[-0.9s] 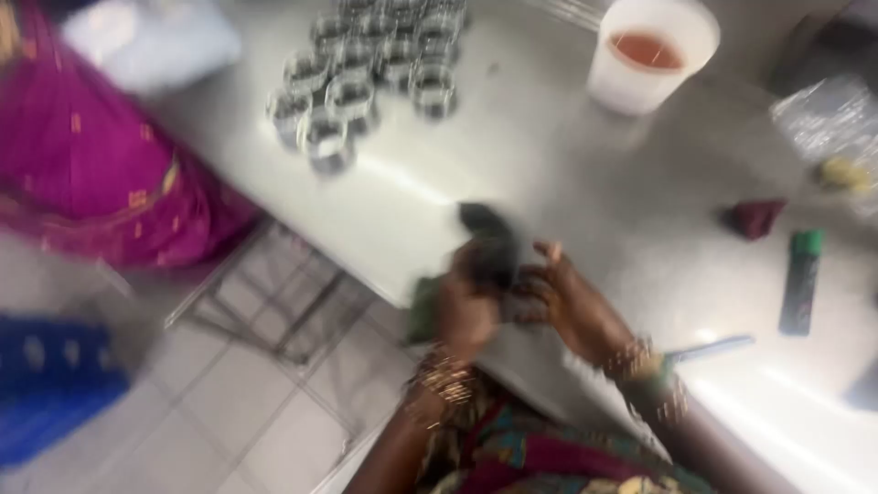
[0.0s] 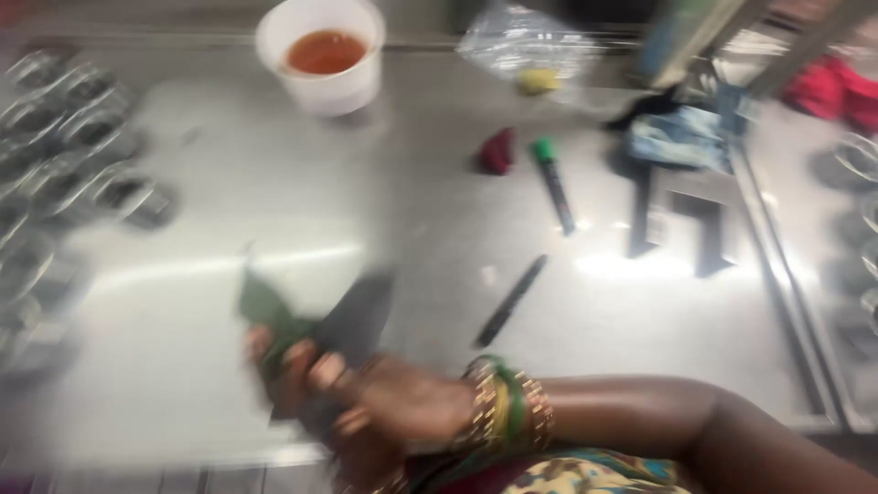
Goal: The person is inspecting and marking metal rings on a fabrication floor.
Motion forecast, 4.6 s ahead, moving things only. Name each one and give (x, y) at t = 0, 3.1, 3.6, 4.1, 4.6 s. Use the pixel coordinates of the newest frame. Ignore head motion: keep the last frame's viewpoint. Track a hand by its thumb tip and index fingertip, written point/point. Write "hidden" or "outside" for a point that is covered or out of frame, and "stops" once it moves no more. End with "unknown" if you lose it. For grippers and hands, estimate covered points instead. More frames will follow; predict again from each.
green and dark grey cloth: (322, 343) hidden hidden (233, 282) (233, 282)
black marker pen: (512, 301) (512, 301) (512, 301) (512, 301) (461, 254)
shiny metal ring: hidden (697, 230) (715, 257) (587, 269) (586, 248)
shiny metal ring: hidden outside outside (806, 314) (690, 254)
left hand: (366, 363)/(338, 333) (586, 260)/(586, 237) (714, 312)/(690, 282) (582, 314)/(569, 295) (482, 264)/(465, 243)
right hand: (335, 365)/(323, 382) (651, 263)/(652, 248) outside (792, 350)/(789, 346) (659, 283)/(656, 283)

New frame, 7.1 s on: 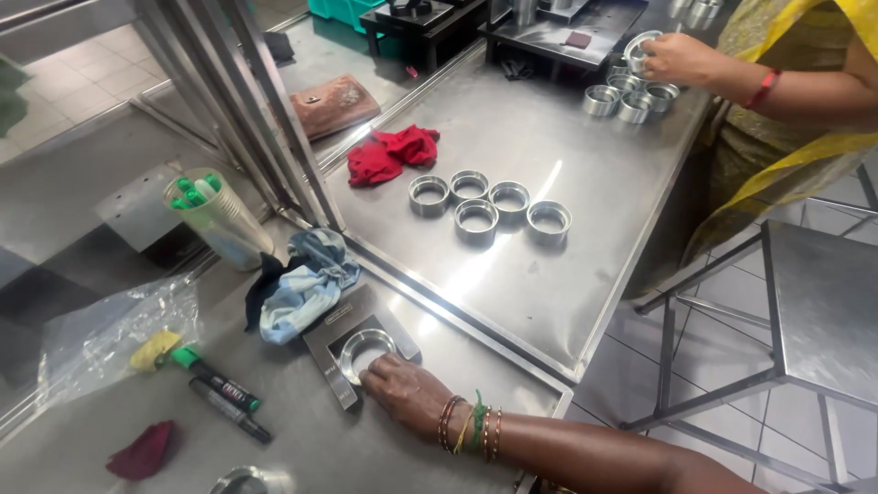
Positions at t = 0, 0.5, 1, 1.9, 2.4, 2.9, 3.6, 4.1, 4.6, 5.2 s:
shiny metal ring: (241, 484) (241, 484) (241, 484) (241, 484) (241, 484) (241, 484) outside outside stops
shiny metal ring: hidden (245, 493) outside outside outside outside outside outside stops
shiny metal ring: (368, 355) (372, 353) (375, 360) outside outside stops
shiny metal ring: (549, 220) (549, 220) (542, 246) (369, 358) (374, 355) outside outside stops
shiny metal ring: (476, 220) (476, 220) (476, 220) (476, 220) (476, 220) (463, 270) (373, 365) (376, 358) outside outside
shiny metal ring: (428, 193) (428, 193) (428, 193) (428, 193) (428, 193) (428, 193) (428, 193) (428, 193) (436, 214) (381, 376)
right hand: (374, 388)/(365, 380) (465, 310)/(462, 283) (522, 273)/(529, 255) (364, 402)/(368, 398) (437, 272)/(434, 253) (460, 289)/(469, 284) (376, 406)/(380, 401) (423, 280)/(413, 264) (418, 234)/(429, 232) (382, 427)/(387, 423)

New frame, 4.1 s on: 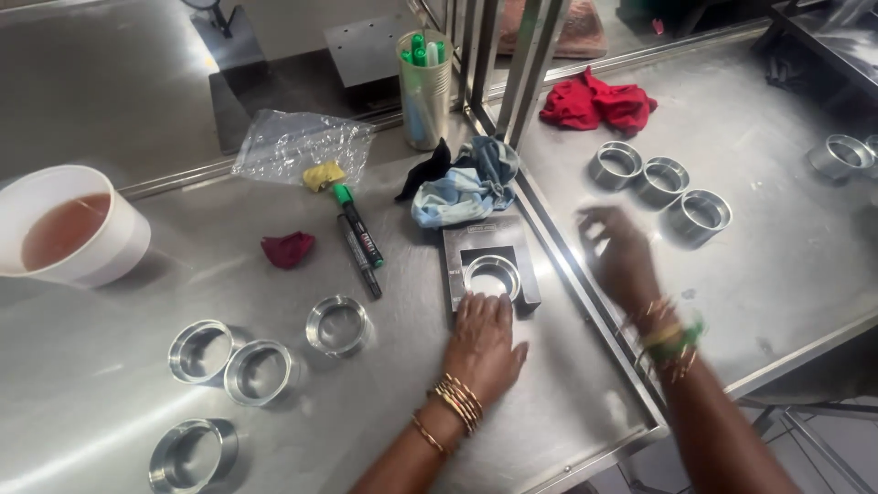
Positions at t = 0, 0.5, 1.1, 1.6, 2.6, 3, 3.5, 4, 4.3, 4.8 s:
shiny metal ring: (491, 280) (359, 406) (247, 429) (234, 438) stops
shiny metal ring: (616, 163) (604, 185) (482, 299) (471, 272) (341, 400) (305, 389) stops
shiny metal ring: (702, 214) (702, 214) (702, 214) (702, 214) (497, 333) (474, 278) (479, 277) (430, 381) (369, 381) (364, 358)
shiny metal ring: (663, 178) (663, 178) (663, 178) (663, 178) (663, 178) (663, 178) (663, 178) (642, 189) (560, 287) (487, 286)
left hand: (522, 341)/(503, 301) (396, 423)/(373, 403) (295, 422)/(269, 434) (439, 326)/(424, 302) (368, 415)/(334, 403) (333, 406)/(305, 391) (505, 319)/(484, 292) (460, 406)/(433, 401) (402, 400)/(375, 387) (398, 377)/(350, 347)
right hand: (574, 236)/(574, 216) (578, 194)/(589, 198) (467, 339)/(471, 339) (472, 303)/(467, 300) (506, 367)/(499, 354) (462, 311)/(466, 306) (566, 247)/(569, 225) (614, 203)/(628, 196) (570, 310)/(569, 305) (477, 323)/(480, 318)

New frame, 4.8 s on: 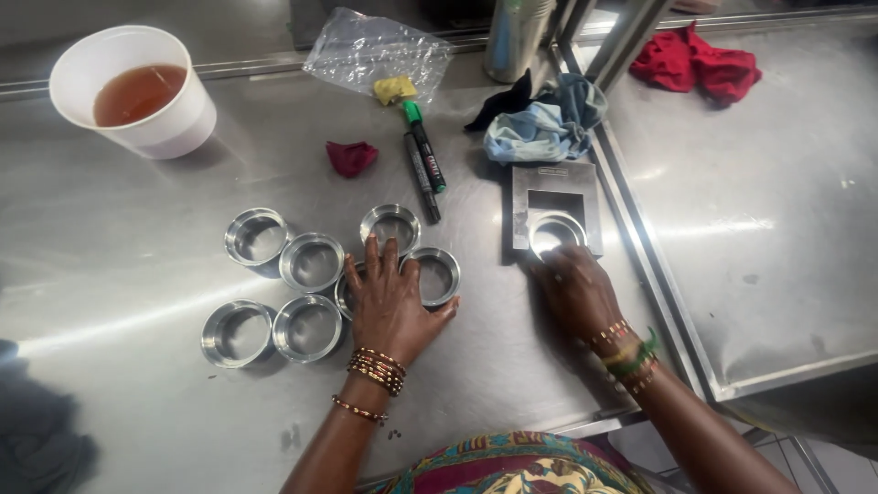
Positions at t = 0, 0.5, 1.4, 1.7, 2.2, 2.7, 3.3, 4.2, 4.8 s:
shiny metal ring: (257, 236) (257, 236) (248, 223) (248, 224) (215, 224) (247, 205) (293, 182) (298, 196) (298, 196)
shiny metal ring: (313, 262) (313, 262) (307, 249) (310, 247) (275, 201) (306, 183) (353, 166) (357, 178) (357, 178)
shiny metal ring: (237, 333) (237, 333) (237, 333) (237, 333) (237, 333) (237, 333) (237, 333) (247, 301) (231, 204)
shiny metal ring: (390, 231) (390, 231) (372, 222) (383, 216) (387, 174) (386, 199) (382, 207) (384, 226) (384, 226)
shiny metal ring: (307, 328) (307, 328) (307, 328) (307, 328) (307, 328) (307, 328) (307, 328) (309, 332) (267, 256)
shiny metal ring: (359, 292) (361, 287) (364, 277) (371, 271) (341, 207) (338, 234) (333, 238) (323, 245) (323, 245)
shiny metal ring: (431, 276) (418, 277) (396, 272) (396, 272) (396, 272) (396, 272) (396, 272) (429, 270) (423, 280)
shiny metal ring: (556, 237) (550, 217) (477, 333) stops
left hand: (456, 302)/(412, 265) (449, 301)/(412, 262) (318, 282)/(301, 241) (321, 272)/(303, 243) (301, 214)/(274, 231) (326, 189)/(302, 187) (353, 190)/(320, 157) (284, 327)/(265, 296) (259, 236)/(258, 209)
right hand: (538, 271)/(540, 267) (532, 247)/(539, 249) (381, 281)/(369, 238) (361, 254)/(350, 219) (344, 189)/(356, 184) (348, 215)/(353, 210) (346, 229)/(350, 211) (421, 306)/(421, 280) (413, 308)/(417, 302)

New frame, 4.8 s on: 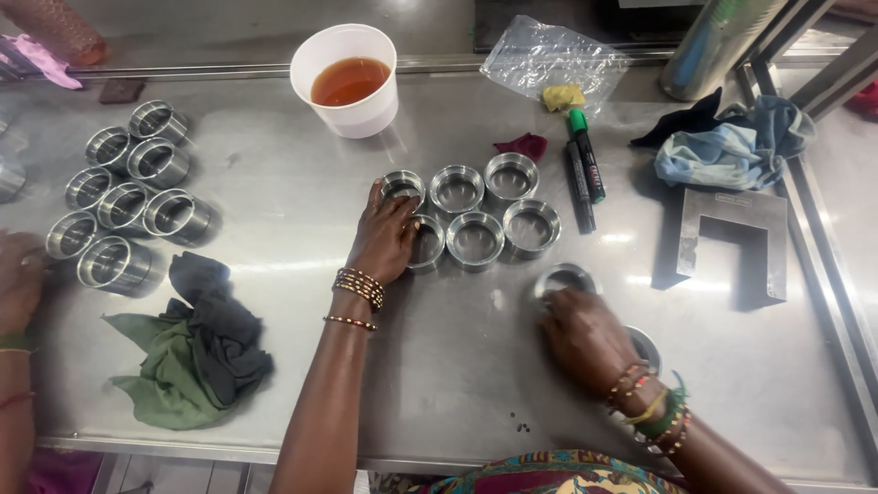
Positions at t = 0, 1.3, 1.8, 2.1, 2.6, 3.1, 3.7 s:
shiny metal ring: (401, 192) (395, 194) (437, 197) stops
shiny metal ring: (564, 290) (433, 298) stops
shiny metal ring: (635, 353) (488, 283) (477, 295) stops
shiny metal ring: hidden hidden outside outside (750, 330) (756, 274) (755, 297)
left hand: (416, 224)/(419, 199) (409, 231)/(413, 204) (403, 240)/(408, 213) (388, 234)/(391, 209) (402, 237)/(401, 210) unknown
right hand: (546, 315)/(550, 310) (455, 290)/(480, 230) (857, 318)/outside outside (723, 372)/(720, 363) (707, 299)/(707, 308) outside

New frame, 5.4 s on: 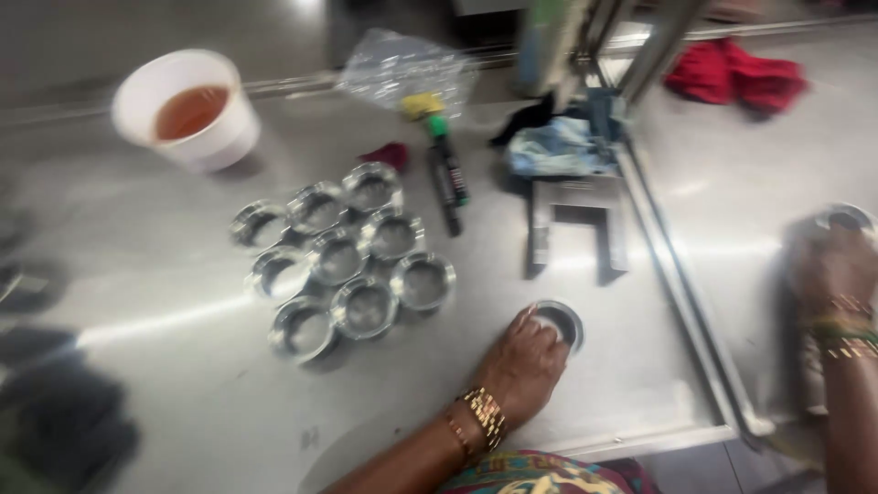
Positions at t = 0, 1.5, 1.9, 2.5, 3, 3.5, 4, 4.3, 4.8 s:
shiny metal ring: (554, 327) (368, 180) stops
shiny metal ring: (842, 225) (577, 228) (570, 229) (534, 291) (148, 326) (235, 273) (238, 272) stops
shiny metal ring: hidden outside outside (782, 248) (556, 277) (588, 223) (616, 228) (616, 228) (600, 268)
left hand: (554, 350)/(549, 350) (425, 266)/(410, 247) (593, 272)/(569, 242) (569, 312)/(552, 309) (204, 319)/(176, 331) (253, 310)/(242, 294) unknown
right hand: (792, 243)/(824, 234) (601, 244)/(597, 229) outside unknown

